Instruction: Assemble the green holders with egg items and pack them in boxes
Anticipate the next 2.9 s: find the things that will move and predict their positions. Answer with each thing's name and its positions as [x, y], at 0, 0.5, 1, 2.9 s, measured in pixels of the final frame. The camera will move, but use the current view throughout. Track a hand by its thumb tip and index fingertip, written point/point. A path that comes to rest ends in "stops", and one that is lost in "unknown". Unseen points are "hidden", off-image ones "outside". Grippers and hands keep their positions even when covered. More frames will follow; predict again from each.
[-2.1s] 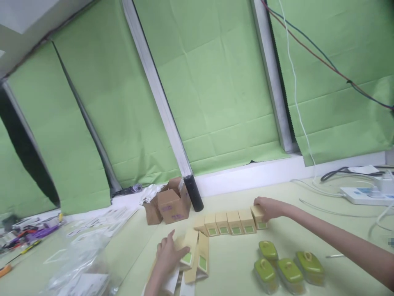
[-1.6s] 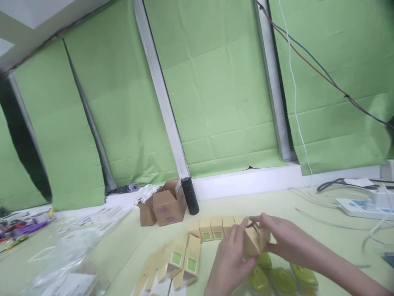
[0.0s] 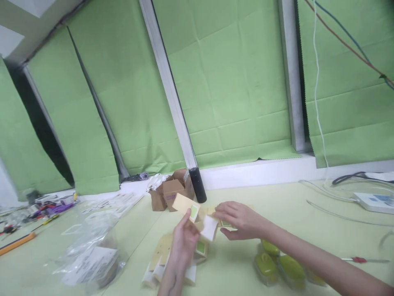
tan carton with green label: [188, 209] [181, 228] [181, 228] hidden
tan carton with green label: [251, 210] [250, 209] [264, 237] hidden
left hand: [193, 211]/[194, 210] [179, 209]/[160, 201] [257, 250]/[257, 222] unknown
right hand: [224, 224]/[215, 213] [254, 214]/[252, 204] [276, 247]/[273, 241] [234, 210]/[233, 204]

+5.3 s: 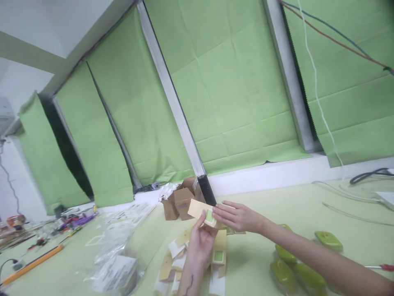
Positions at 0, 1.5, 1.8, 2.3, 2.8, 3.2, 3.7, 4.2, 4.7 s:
tan carton with green label: [204, 214] [196, 235] [196, 235] [196, 235] [196, 235] hidden hidden hidden hidden
tan carton with green label: hidden [263, 246] [249, 248] [237, 229] [184, 207] [192, 235] hidden hidden hidden
tan carton with green label: [226, 223] [226, 223] [226, 223] [226, 223] [226, 223] [229, 226] [271, 214] stops
tan carton with green label: hidden hidden hidden hidden hidden [218, 221] [257, 208] [260, 231] [272, 252]
green egg holder: hidden hidden [256, 225] [261, 228] [267, 231] [271, 233] stops
left hand: [205, 213]/[207, 212] [262, 264]/[260, 234] [253, 261]/[241, 234] [231, 221]/[233, 221] [181, 207]/[181, 207] [190, 234]/[188, 215] [212, 204]/[212, 199] [269, 250]/[252, 215] [258, 270]/[266, 239]
right hand: [223, 220]/[214, 218] [276, 256]/[273, 256] [259, 216]/[259, 223] [253, 231]/[238, 221] [215, 211]/[211, 203] [218, 221]/[216, 215] [255, 203]/[252, 200] [271, 239]/[253, 218] [279, 245]/[277, 251]

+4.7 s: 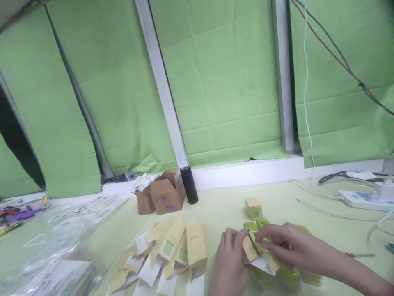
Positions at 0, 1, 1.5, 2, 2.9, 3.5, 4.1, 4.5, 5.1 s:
tan carton with green label: [253, 208] [253, 208] [253, 208] [253, 208] [255, 267] [246, 260] [225, 228] [213, 220] [219, 192]
tan carton with green label: [254, 249] [187, 210] [201, 201] [190, 207] [170, 219] stops
green egg holder: hidden [228, 227] [231, 236] stops
left hand: [237, 268]/[248, 235] [189, 208]/[179, 202] [200, 193]/[205, 198] unknown
right hand: [263, 241]/[260, 248] [228, 223]/[230, 223] [215, 206]/[209, 208] [246, 200]/[244, 196] [255, 259]/[245, 255] [247, 259]/[247, 261] [267, 200]/[267, 194] [250, 244]/[228, 232] [259, 235]/[249, 225]

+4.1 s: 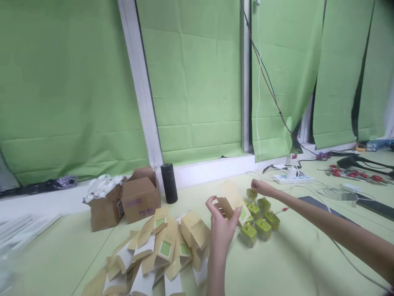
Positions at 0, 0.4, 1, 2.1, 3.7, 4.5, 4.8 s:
tan carton with green label: [233, 205] [221, 202] [210, 184] [208, 203] stops
green egg holder: [256, 216] [256, 216] [256, 216] [256, 216] [256, 216] [257, 211] [252, 190]
green egg holder: [225, 218] [225, 218] [225, 218] [225, 218] [233, 194] [230, 201] [230, 201]
left hand: [237, 207]/[219, 199] [232, 201]/[220, 202] [213, 176]/[208, 176] [231, 228]/[219, 210] [241, 215]/[228, 197] [263, 235]/[246, 207] [256, 225]/[246, 219]
right hand: [246, 184]/[244, 181] [249, 213]/[235, 208] [252, 206]/[244, 201] [231, 219]/[231, 218] [234, 192]/[231, 188] [251, 207]/[251, 210] [245, 187]/[244, 193]

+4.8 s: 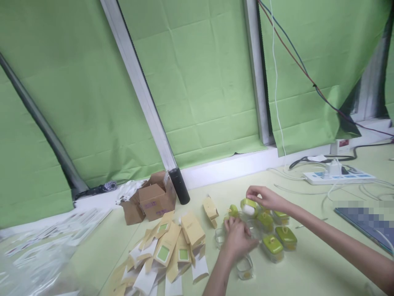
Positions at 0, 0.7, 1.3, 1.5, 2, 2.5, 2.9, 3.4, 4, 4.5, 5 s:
green egg holder: [234, 226] [234, 226] [234, 226] [234, 226] [234, 226] [234, 226] [234, 226] [234, 226] [234, 226] [234, 226] [234, 234]
green egg holder: [272, 247] [272, 247] [272, 247] [272, 247] [272, 247] [272, 247] [272, 247] [275, 247] [294, 238] [311, 230] [311, 230]
green egg holder: [286, 237] [286, 237] [286, 237] [286, 237] [286, 237] [286, 237] [286, 237] [287, 235] [289, 233] [297, 202] [304, 208]
green egg holder: [280, 216] [280, 216] [280, 216] [280, 216] [280, 216] [280, 216] [290, 195] [286, 203] stops
green egg holder: hidden hidden hidden hidden [266, 200] [272, 194] [271, 196] stops
left hand: [261, 243]/[250, 232] [255, 213]/[248, 213] [276, 228]/[262, 211] [277, 227]/[265, 214] [264, 201]/[259, 194] [272, 206]/[264, 195] [288, 216]/[278, 202] [281, 258]/[274, 243] [304, 252]/[283, 226] [306, 249]/[283, 225] [233, 238]/[236, 229]
right hand: [247, 198]/[247, 203] [248, 207]/[245, 204] [258, 211]/[258, 208] [261, 207]/[264, 208] [262, 196]/[259, 193] [273, 189]/[272, 188] [292, 189]/[289, 194] [270, 242]/[272, 246] [291, 227]/[290, 225] [301, 201]/[298, 206] [322, 225]/[308, 218]

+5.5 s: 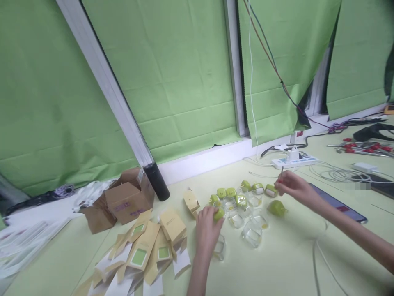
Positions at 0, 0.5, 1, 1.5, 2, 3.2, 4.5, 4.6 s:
green egg holder: [218, 214] [213, 220] [223, 224] [225, 227] [230, 233] hidden [226, 233] [226, 233]
red-handled screwdriver: [281, 174] [247, 214] [245, 221] [240, 234] [245, 237] [248, 225] [264, 216] [263, 214]
left hand: [222, 218]/[220, 212] [211, 221]/[206, 210] [224, 228]/[222, 217] [231, 232]/[225, 219] [244, 243]/[230, 225] unknown
right hand: [274, 186]/[275, 188] [244, 217]/[237, 215] [245, 225]/[247, 244] [241, 232]/[243, 256] [245, 236]/[260, 250] [245, 224]/[247, 229] [252, 219]/[260, 220] [250, 216]/[259, 218]

